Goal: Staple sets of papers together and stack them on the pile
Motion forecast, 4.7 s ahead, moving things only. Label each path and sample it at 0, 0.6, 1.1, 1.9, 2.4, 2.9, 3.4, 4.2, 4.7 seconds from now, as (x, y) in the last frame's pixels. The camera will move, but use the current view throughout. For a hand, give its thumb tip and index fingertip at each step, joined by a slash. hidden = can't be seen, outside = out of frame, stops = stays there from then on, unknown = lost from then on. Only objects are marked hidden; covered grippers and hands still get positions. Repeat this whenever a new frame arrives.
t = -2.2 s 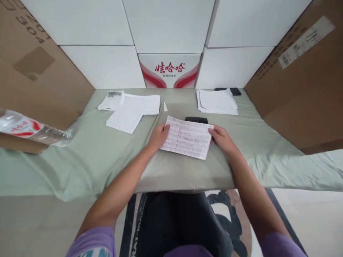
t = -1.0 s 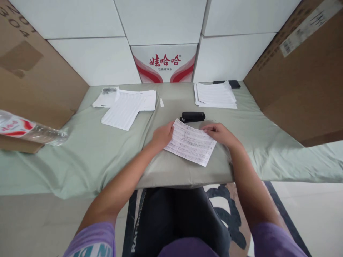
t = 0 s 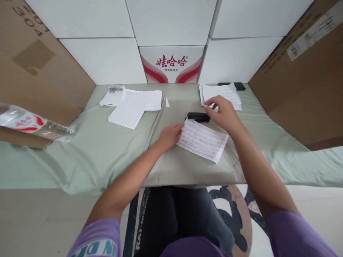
set of printed paper sheets: (202, 141) (197, 139) (196, 143) (195, 142) (195, 142) (195, 142) (167, 119) (159, 103) (176, 103)
left hand: (181, 130)/(184, 125) (181, 130)/(186, 126) (180, 131)/(185, 127) (182, 130)/(183, 124) (180, 130)/(185, 123) (179, 132)/(184, 123) (146, 113)/(149, 114) (140, 109)/(141, 112) (154, 111)/(152, 114)
right hand: (206, 108)/(203, 106) (188, 107)/(187, 108) (189, 105)/(186, 106) (191, 107)/(188, 107) (192, 99)/(192, 102) (197, 97)/(196, 100) (203, 99)/(201, 102) (182, 105)/(180, 108) (196, 100)/(200, 104)

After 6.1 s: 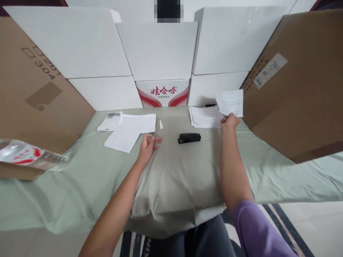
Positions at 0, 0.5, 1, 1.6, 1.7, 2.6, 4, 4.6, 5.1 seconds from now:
set of printed paper sheets: (230, 103) (211, 112) (209, 114) (205, 117) stops
set of printed paper sheets: (125, 134) (125, 134) (125, 134) (125, 134) (125, 134) (116, 136) (138, 139) (140, 137) (139, 140)
left hand: (155, 136)/(152, 138) (153, 136)/(150, 138) (154, 136)/(151, 138) (139, 140)/(131, 135) (139, 141)/(131, 137) (136, 139)/(127, 135) (150, 139)/(149, 134) (145, 143)/(148, 136) (143, 139)/(144, 140)
right hand: (229, 112)/(231, 114) (218, 116)/(218, 115) unknown

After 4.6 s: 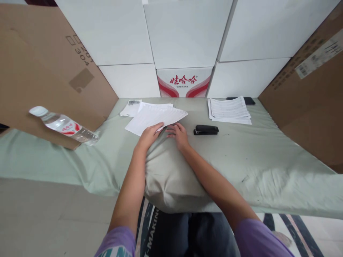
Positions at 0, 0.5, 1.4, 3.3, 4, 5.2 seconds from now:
set of printed paper sheets: (162, 119) (164, 120) (159, 124) (145, 133) (186, 133) (181, 126)
left hand: (162, 130)/(165, 124) (160, 126)/(161, 127) (139, 116)/(144, 116) (131, 126)/(145, 127) (184, 154)/(181, 137) (165, 126)/(167, 122)
right hand: (174, 125)/(172, 123) (173, 123)/(174, 120) (173, 128)/(172, 124) (157, 118)/(157, 115) (192, 131)/(188, 129) (204, 122)/(206, 116)

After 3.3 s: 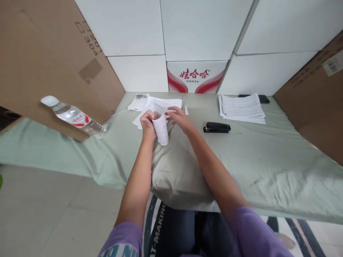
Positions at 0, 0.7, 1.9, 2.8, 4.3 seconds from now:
set of printed paper sheets: (161, 127) (196, 129) (191, 120) (199, 132) (201, 130)
left hand: (144, 119)/(156, 122) (196, 152)/(192, 134) (177, 121)/(177, 118) (182, 126)/(181, 124) (185, 125)/(186, 124)
right hand: (168, 113)/(167, 110) (203, 128)/(199, 125) (220, 118)/(220, 112) (211, 142)/(210, 135) (219, 133)/(214, 130)

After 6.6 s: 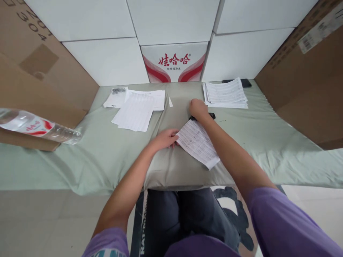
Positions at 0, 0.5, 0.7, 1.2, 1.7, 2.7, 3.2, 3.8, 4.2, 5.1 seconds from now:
left hand: (178, 138)/(183, 134) (178, 140)/(185, 136) (178, 139)/(184, 135) (179, 140)/(184, 136) (178, 139)/(184, 134) (178, 139)/(183, 132) (178, 139)/(183, 132) (176, 109)/(174, 106) (183, 119)/(181, 121) (186, 127)/(183, 131)
right hand: (192, 104)/(191, 106) (191, 107)/(190, 107) (189, 105)/(189, 107) (189, 106)/(189, 108) (187, 106)/(188, 108) (188, 104)/(188, 107) (188, 107)/(186, 107) (185, 106)/(185, 107) (188, 103)/(187, 105) (194, 97)/(191, 100)

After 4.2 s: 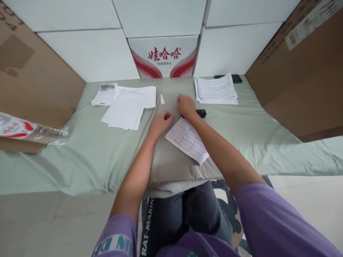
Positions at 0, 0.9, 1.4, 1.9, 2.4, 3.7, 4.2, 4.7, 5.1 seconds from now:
set of printed paper sheets: (188, 140) (186, 140) (171, 124) (158, 108) (151, 95) (217, 82) (218, 88) stops
left hand: (174, 115)/(173, 117) (179, 123)/(176, 127) (157, 113)/(157, 113) (138, 101)/(138, 101) (132, 99)/(134, 101) (156, 108)/(157, 107) stops
right hand: (180, 99)/(179, 100) (186, 92)/(183, 95) (187, 91)/(187, 93) (179, 100)/(180, 100) (174, 99)/(172, 100) (238, 80)/(232, 83) (240, 88)/(235, 88) (236, 90)/(237, 84) (237, 92)/(236, 85)

